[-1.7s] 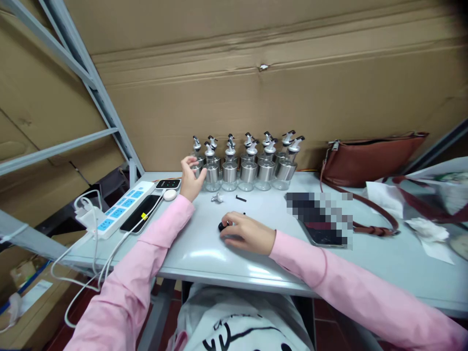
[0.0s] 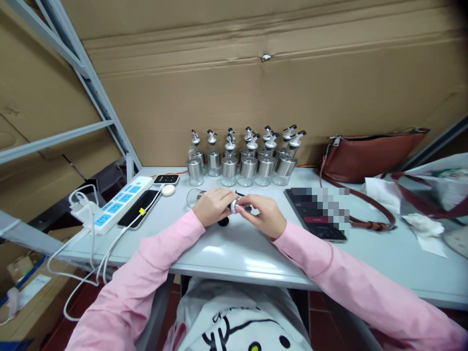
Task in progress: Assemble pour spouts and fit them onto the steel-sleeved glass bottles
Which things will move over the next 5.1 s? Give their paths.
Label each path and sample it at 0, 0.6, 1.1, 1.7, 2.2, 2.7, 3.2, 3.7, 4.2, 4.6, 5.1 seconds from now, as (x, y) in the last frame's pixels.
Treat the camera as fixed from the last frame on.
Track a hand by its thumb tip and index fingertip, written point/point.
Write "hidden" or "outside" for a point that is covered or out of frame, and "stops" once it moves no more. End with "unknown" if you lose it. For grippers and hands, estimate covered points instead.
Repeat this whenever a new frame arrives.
steel-sleeved glass bottle: (207, 202) (210, 201) (212, 202) (204, 191) (212, 171) stops
silver and black pour spout: (239, 207) (243, 203) (244, 204) (272, 186) (266, 177) (261, 180) (257, 182) (242, 189) (235, 199) (232, 201) (233, 202)
left hand: (238, 207)/(236, 199) (241, 208)/(236, 199) (244, 207)/(238, 199) (224, 190)/(217, 183) (217, 155)/(212, 150) (214, 156)/(211, 142) (200, 164)/(186, 153) (233, 201)/(227, 178) (237, 206)/(234, 199) (239, 205)/(229, 203) (236, 206)/(230, 206)
right hand: (237, 207)/(238, 207) (244, 195)/(250, 204) (247, 202)/(246, 206) (289, 182)/(278, 184) (270, 179)/(267, 174) (265, 184)/(263, 177) (262, 186)/(260, 179) (246, 191)/(247, 182) (235, 206)/(233, 190) (233, 206)/(237, 197) (235, 206)/(237, 199)

